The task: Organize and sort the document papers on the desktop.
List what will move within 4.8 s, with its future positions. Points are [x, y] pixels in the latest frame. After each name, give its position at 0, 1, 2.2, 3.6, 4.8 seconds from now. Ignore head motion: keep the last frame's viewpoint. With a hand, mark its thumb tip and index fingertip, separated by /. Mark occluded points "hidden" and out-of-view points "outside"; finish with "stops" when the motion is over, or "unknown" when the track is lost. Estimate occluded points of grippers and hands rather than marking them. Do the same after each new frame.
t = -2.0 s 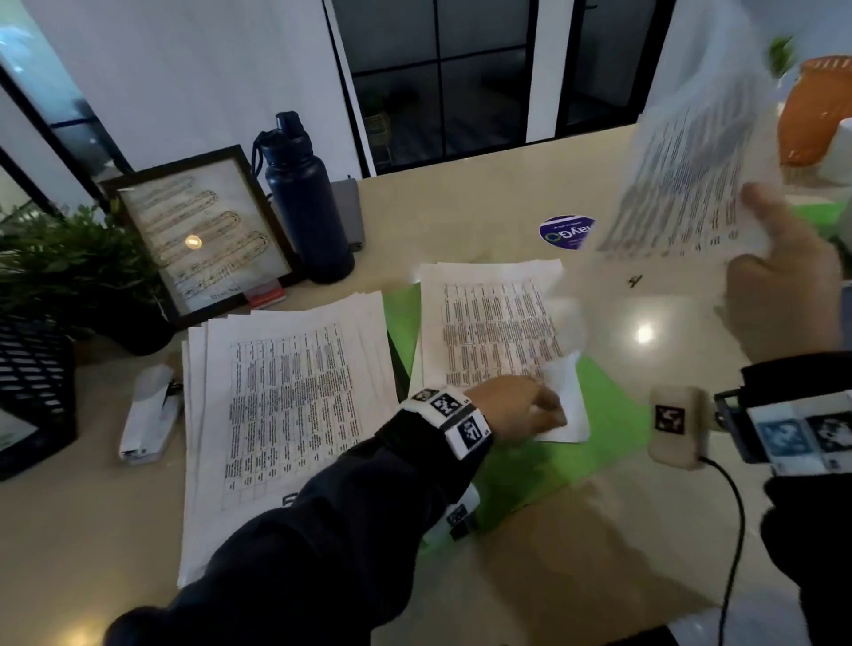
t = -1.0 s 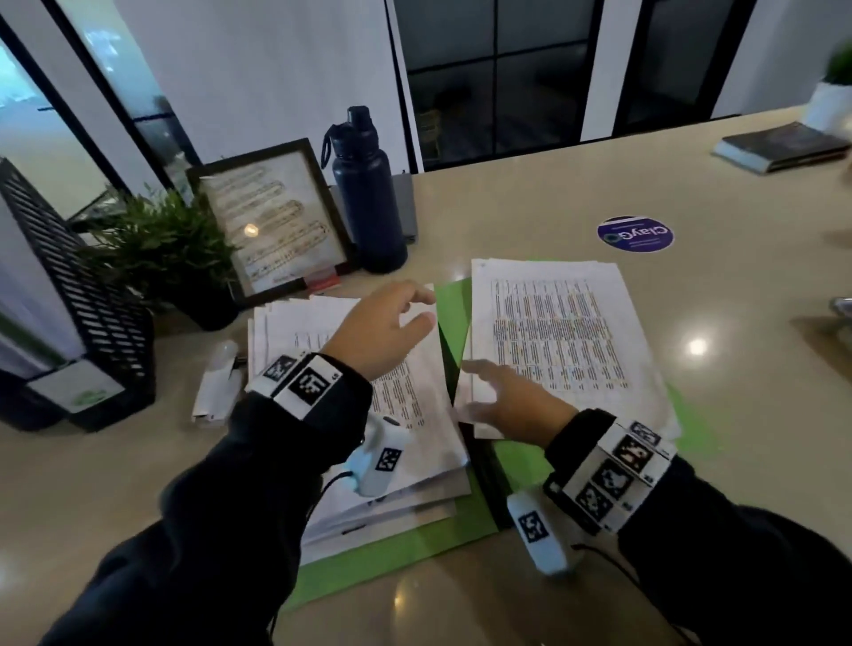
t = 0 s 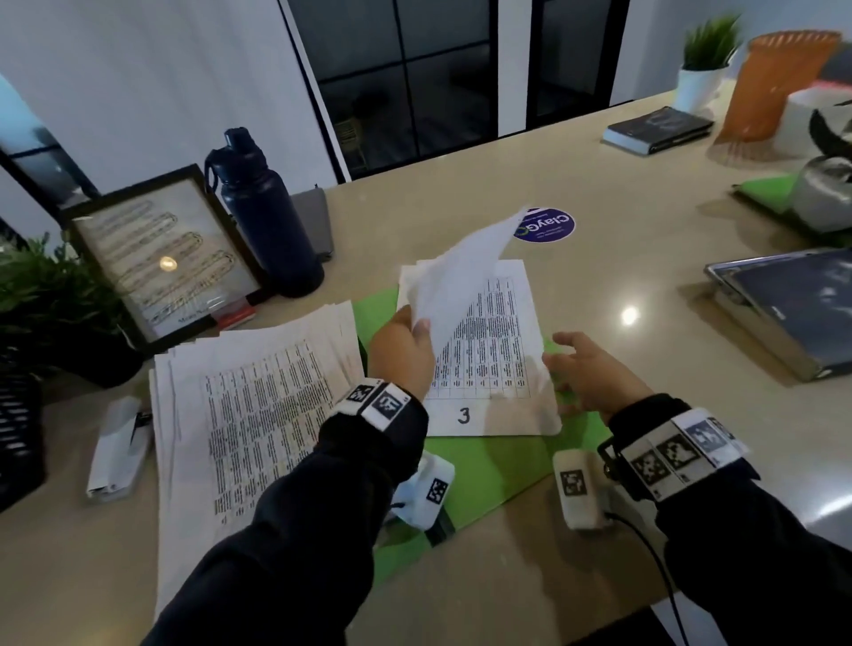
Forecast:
printed sheet numbered 3: [486, 353] [500, 142] [257, 418] [257, 418] hidden
printed sheet numbered 1: [457, 277] [502, 328] [504, 323] [260, 194] [257, 423]
left hand: [421, 310]/[416, 316] [438, 344]/[451, 348] [471, 345]/[463, 337] [169, 260]/[196, 277] [246, 453]/[251, 458]
right hand: [543, 353]/[553, 336] [606, 186]/[579, 182] [558, 340]/[572, 322] [500, 304]/[484, 295] [368, 379]/[359, 390]

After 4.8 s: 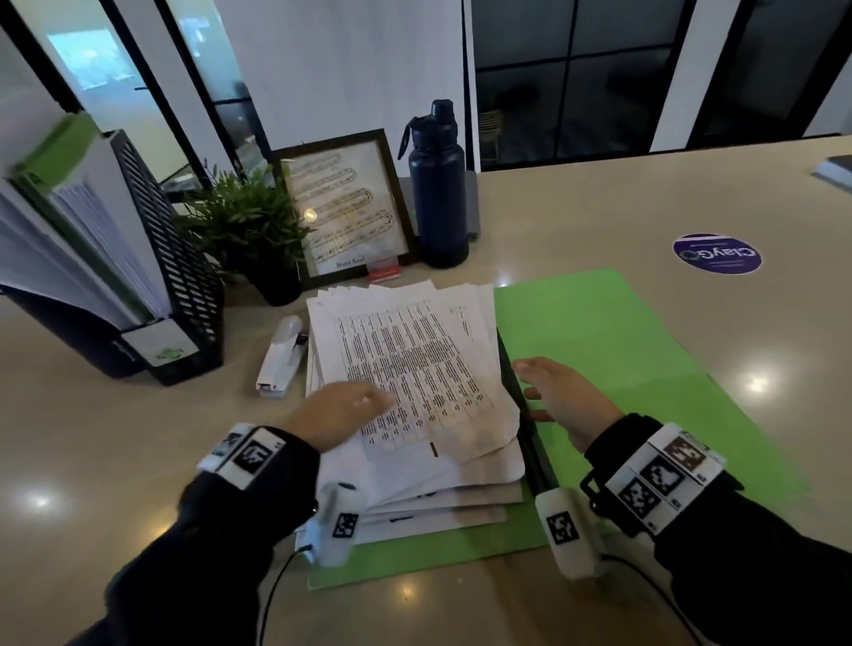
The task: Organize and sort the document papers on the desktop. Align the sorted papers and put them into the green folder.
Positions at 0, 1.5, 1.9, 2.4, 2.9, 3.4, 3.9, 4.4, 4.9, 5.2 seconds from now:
stack of printed papers: [410, 393] [387, 398] [389, 396] [399, 393] [408, 400] [401, 379] [462, 188] [562, 223] [531, 206] [497, 159]
left hand: [397, 394]/[391, 400] [331, 418]/[336, 413] [329, 417]/[317, 431] [339, 411]/[339, 412] [340, 431]/[339, 397] [343, 406]/[337, 386] [395, 279]/[383, 250] [479, 248]/[458, 221] [419, 140]/[416, 127] [372, 150]/[345, 180]
right hand: [518, 361]/[504, 369] [475, 380]/[492, 386] [487, 376]/[498, 389] [480, 383]/[488, 401] [464, 425]/[472, 427] [465, 424]/[449, 397] [544, 296]/[525, 258] [602, 225]/[604, 207] [564, 298]/[561, 266] [578, 292]/[576, 285]

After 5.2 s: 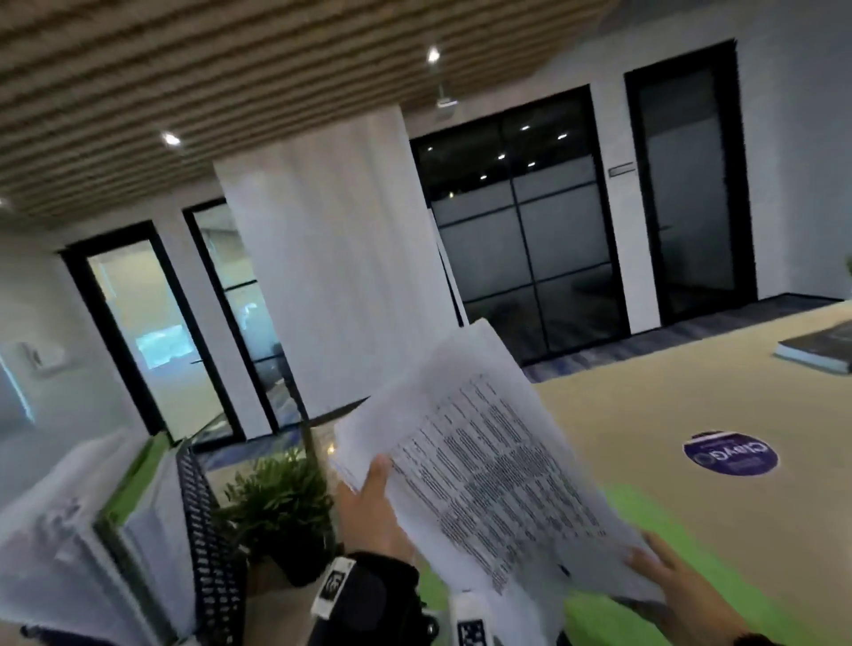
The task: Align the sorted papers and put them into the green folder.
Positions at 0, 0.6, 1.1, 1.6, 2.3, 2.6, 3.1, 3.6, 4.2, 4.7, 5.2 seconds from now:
stack of printed papers: [486, 480] [541, 389] [553, 462] [557, 507] [567, 547] [568, 542] [541, 571] [503, 499] [500, 514] [490, 517] [496, 521]
left hand: [389, 448]/[368, 465] [399, 414]/[399, 401] [444, 470]/[444, 454] [450, 482]/[448, 476] [453, 506]/[447, 486] [452, 511]/[445, 480] [470, 494]/[465, 481] [445, 491]/[419, 469] [460, 512]/[443, 506] [419, 498]/[426, 513] [393, 435]/[388, 415]
right hand: [603, 545]/[600, 532] [629, 428]/[630, 424] [660, 461]/[653, 445] [659, 456]/[651, 461] [693, 435]/[677, 444] [709, 435]/[682, 431] [542, 480]/[549, 484] [569, 442]/[552, 422] [557, 511]/[555, 507] [553, 497]/[550, 482] [558, 468]/[538, 445]

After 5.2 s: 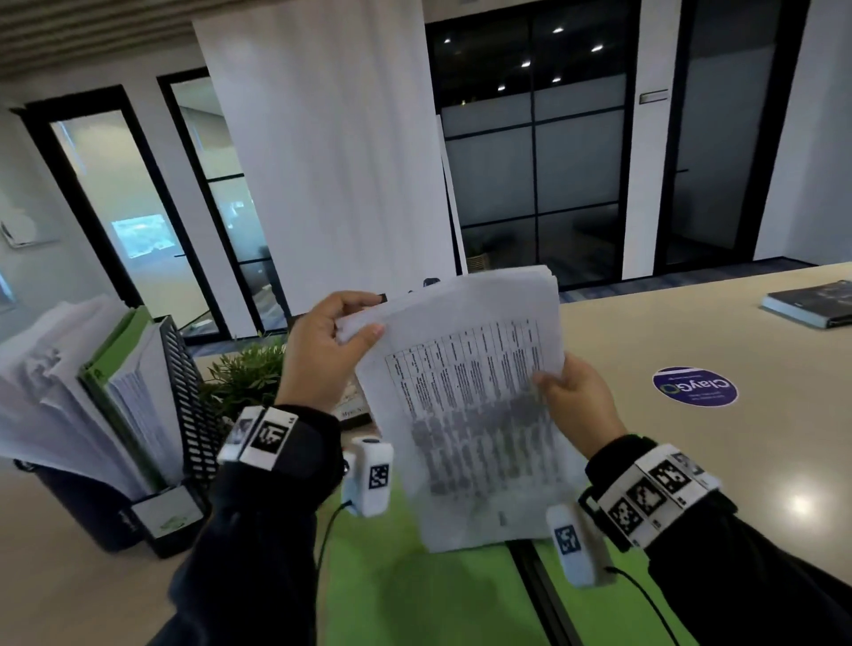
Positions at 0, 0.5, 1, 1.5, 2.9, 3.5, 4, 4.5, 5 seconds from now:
stack of printed papers: [473, 410] [522, 406] [484, 424] [488, 421] [410, 434] [431, 430] [404, 425] [398, 432] [419, 435]
left hand: [382, 320]/[380, 300] [432, 333]/[425, 331] [395, 452]/[396, 447] [400, 476]/[407, 460] [390, 489]/[382, 470] [377, 470]/[365, 456] [365, 491]/[364, 475] [372, 476]/[363, 467] [376, 468]/[369, 456]
right hand: [538, 372]/[523, 350] [543, 333]/[541, 308] [545, 445]/[544, 440] [550, 410]/[537, 397] [457, 509]/[454, 484] [469, 467]/[474, 458] [461, 490]/[461, 480] [438, 490]/[441, 472] [472, 485]/[467, 485]

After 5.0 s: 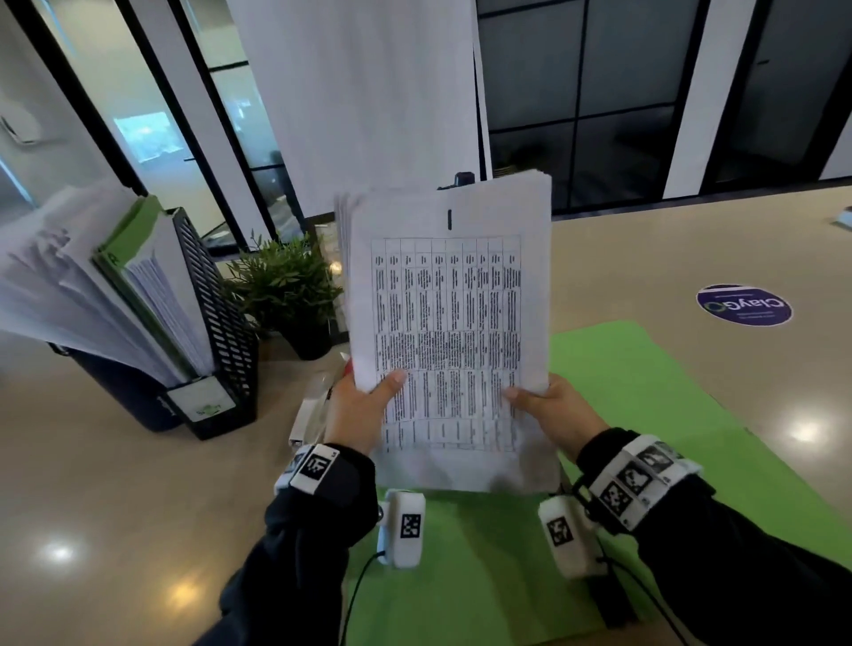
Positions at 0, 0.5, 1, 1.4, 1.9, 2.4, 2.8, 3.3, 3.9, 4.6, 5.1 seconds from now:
stack of printed papers: [447, 336] [534, 422] [536, 412] [540, 372] [529, 396] [528, 397] [530, 386] [529, 391] [510, 346] [468, 289] [474, 326]
left hand: [403, 366]/[396, 354] [478, 468]/[473, 457] [436, 452]/[444, 461] [432, 432]/[440, 420] [424, 428]/[435, 417] [424, 436]/[437, 422] [421, 459]/[428, 434] [407, 437]/[415, 438] [451, 373]/[447, 372] [401, 325]/[386, 304] [408, 338]/[402, 335]
right hand: [500, 387]/[495, 387] [584, 456]/[573, 452] [587, 463]/[577, 433] [578, 431]/[569, 401] [561, 433]/[555, 413] [564, 444]/[558, 412] [569, 446]/[563, 403] [569, 448]/[562, 406] [575, 406]/[557, 364] [526, 328]/[522, 316] [504, 371]/[512, 353]

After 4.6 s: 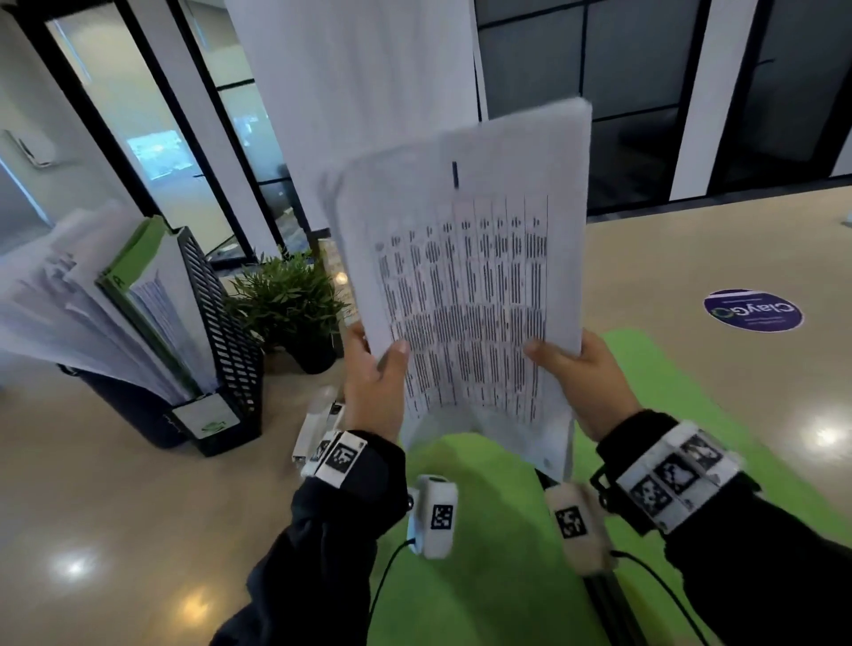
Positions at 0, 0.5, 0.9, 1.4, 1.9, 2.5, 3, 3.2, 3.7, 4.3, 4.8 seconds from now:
stack of printed papers: [466, 304] [474, 340] [514, 370] [539, 405] [575, 387] [558, 393] [547, 395] [543, 396] [544, 396] [545, 402] [546, 405]
white stapler: [317, 426] [317, 426] [321, 423] [325, 419] [408, 464] [427, 469] [428, 471] [431, 472] [432, 478] [429, 487] [433, 489]
left hand: [400, 341]/[384, 321] [408, 353]/[403, 350] [373, 348]/[371, 363] [327, 426]/[309, 417] [408, 467]/[402, 448] [450, 462]/[423, 455] [452, 467]/[428, 460] [454, 471]/[426, 462] [458, 403]/[447, 412] [449, 419]/[437, 396] [445, 428]/[457, 387]
right hand: [525, 342]/[521, 330] [504, 386]/[513, 366] [560, 406]/[555, 391] [579, 445]/[577, 436] [596, 435]/[600, 428] [590, 440]/[588, 426] [585, 440]/[583, 425] [584, 440]/[581, 424] [584, 441]/[586, 424] [584, 441]/[584, 426] [584, 442]/[579, 426]

